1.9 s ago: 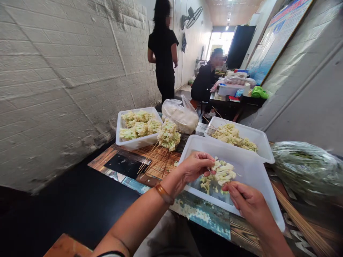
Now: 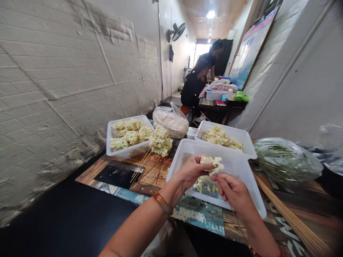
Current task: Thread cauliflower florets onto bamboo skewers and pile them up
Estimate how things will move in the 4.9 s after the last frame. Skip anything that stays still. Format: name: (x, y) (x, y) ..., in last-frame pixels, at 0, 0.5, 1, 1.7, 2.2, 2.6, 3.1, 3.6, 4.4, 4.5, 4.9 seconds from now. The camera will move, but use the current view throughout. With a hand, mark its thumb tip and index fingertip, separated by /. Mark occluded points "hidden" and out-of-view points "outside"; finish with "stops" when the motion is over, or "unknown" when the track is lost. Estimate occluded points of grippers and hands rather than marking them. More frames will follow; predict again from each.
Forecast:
cauliflower skewer: (213, 165) (210, 163) (217, 160) (216, 161) (217, 160) (216, 162) (230, 159) (226, 160) (221, 162) (218, 161) (211, 166)
left hand: (215, 164)/(214, 164) (214, 164)/(211, 163) (195, 150)/(199, 153) (207, 149)/(212, 153) (210, 150)/(212, 155) (213, 157)/(211, 158) (208, 168)/(211, 167) (188, 180)/(191, 179) (208, 159)/(207, 160) (208, 156)/(207, 158) (206, 156)/(204, 158)
right hand: (218, 178)/(212, 180) (217, 178)/(212, 179) (224, 175)/(218, 175) (222, 177)/(215, 177) (223, 177)/(216, 177) (223, 179)/(217, 179) (234, 174)/(228, 174) (231, 177)/(225, 176) (226, 178)/(219, 176) (224, 179)/(218, 177) (217, 181)/(211, 181)

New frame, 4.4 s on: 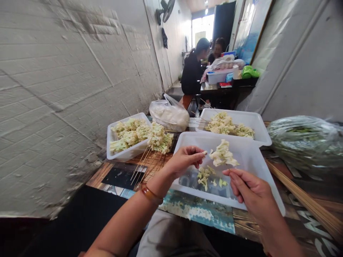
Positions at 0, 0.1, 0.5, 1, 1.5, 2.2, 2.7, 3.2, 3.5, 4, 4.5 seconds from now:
cauliflower skewer: (223, 156) (220, 156) (212, 161) (209, 162) (210, 163) (208, 165) (210, 162) (215, 155) (218, 153) (225, 155) (224, 154)
small cauliflower floret: (205, 153) (203, 151) (200, 152) (199, 153) (199, 154) (200, 157) hidden hidden hidden hidden hidden
left hand: (207, 155)/(206, 156) (205, 153)/(205, 153) (203, 153)/(202, 154) (201, 154)/(200, 154) (200, 154)/(200, 156) (202, 159)/(199, 161) (198, 153)/(202, 153) (208, 158)/(207, 144) (221, 156)/(209, 143) (231, 157)/(213, 144) (229, 154)/(217, 143)
right hand: (230, 175)/(223, 172) (228, 176)/(221, 173) (219, 180)/(213, 178) (218, 180)/(213, 179) (217, 181)/(213, 179) (217, 181)/(214, 182) (218, 179)/(215, 183) (222, 175)/(216, 175) (224, 173)/(219, 173) (230, 173)/(223, 174) (229, 172)/(223, 173)

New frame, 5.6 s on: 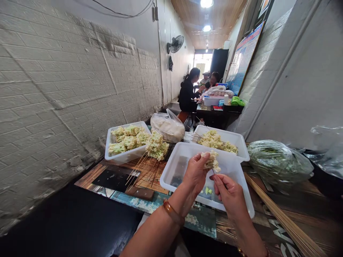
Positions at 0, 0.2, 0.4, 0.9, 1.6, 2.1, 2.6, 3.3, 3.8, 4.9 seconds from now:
cauliflower skewer: (212, 162) (211, 162) (211, 162) (212, 162) (203, 162) (208, 158) (179, 150) (143, 140) (144, 139) hidden
left hand: (212, 154)/(211, 155) (210, 153)/(209, 155) (211, 155)/(209, 158) (206, 150)/(208, 152) (205, 161)/(203, 157) (197, 172)/(195, 157) (160, 174)/(162, 165) (135, 164)/(139, 159) (132, 163)/(137, 158) (136, 169)/(140, 158)
right hand: (214, 176)/(209, 178) (214, 176)/(209, 178) (214, 176)/(209, 178) (216, 175)/(211, 179) (212, 182)/(208, 178) (212, 185)/(213, 181) unknown

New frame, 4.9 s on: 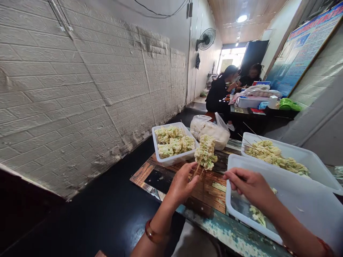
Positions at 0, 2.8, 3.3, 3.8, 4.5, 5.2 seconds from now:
bamboo skewer with cauliflower: hidden hidden hidden (179, 131) (288, 171) (302, 184)
left hand: (197, 177)/(199, 164) (183, 148)/(183, 143) (182, 135)/(180, 131) (182, 115)/(182, 118) (318, 145)/(306, 157) (310, 182)/(299, 183)

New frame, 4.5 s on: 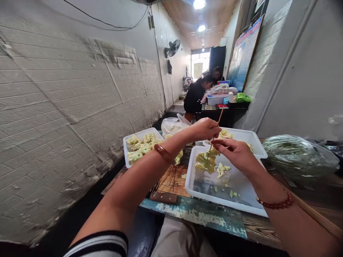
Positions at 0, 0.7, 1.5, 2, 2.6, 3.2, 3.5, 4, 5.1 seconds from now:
bamboo skewer with cauliflower: (210, 152) (227, 159) (223, 162) (223, 167) (223, 163) (221, 167) (220, 168) (219, 169) (204, 157)
left hand: (220, 130)/(216, 140) (228, 156)/(226, 159) (224, 162)/(223, 166) (222, 166)/(223, 169) (226, 169)/(219, 164) (223, 173)/(218, 167) (222, 175)/(219, 168) (224, 175)/(220, 168) (207, 159)/(205, 157)
right hand: (215, 145)/(211, 144) (229, 148)/(227, 156) (225, 146)/(224, 153) (221, 150)/(221, 155) (227, 145)/(224, 150) (224, 149)/(222, 151) (224, 150)/(222, 154) (223, 150)/(222, 154) (223, 170)/(218, 161)

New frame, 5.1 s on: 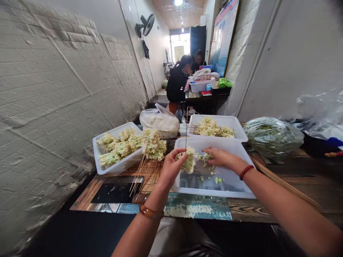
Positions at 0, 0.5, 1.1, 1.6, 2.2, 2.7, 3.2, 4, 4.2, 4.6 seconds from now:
bamboo skewer with cauliflower: (186, 152) (187, 153) (188, 154) (200, 163) (205, 159) (220, 150) (207, 156) (206, 158) (227, 144) (223, 145)
left hand: (189, 154)/(187, 151) (189, 156)/(188, 153) (190, 157)/(189, 154) (195, 160)/(196, 154) (202, 167)/(203, 165) (207, 174)/(201, 175) (209, 163)/(207, 161) (208, 168)/(208, 169) (207, 173)/(208, 176) (188, 157)/(188, 153)
right hand: (208, 161)/(202, 152) (203, 158)/(202, 153) (201, 157)/(197, 159) (204, 148)/(203, 154) (212, 144)/(208, 149) (226, 135)/(224, 139) (205, 148)/(204, 154) (213, 136)/(211, 138) (235, 118)/(232, 121) (230, 129)/(227, 130)

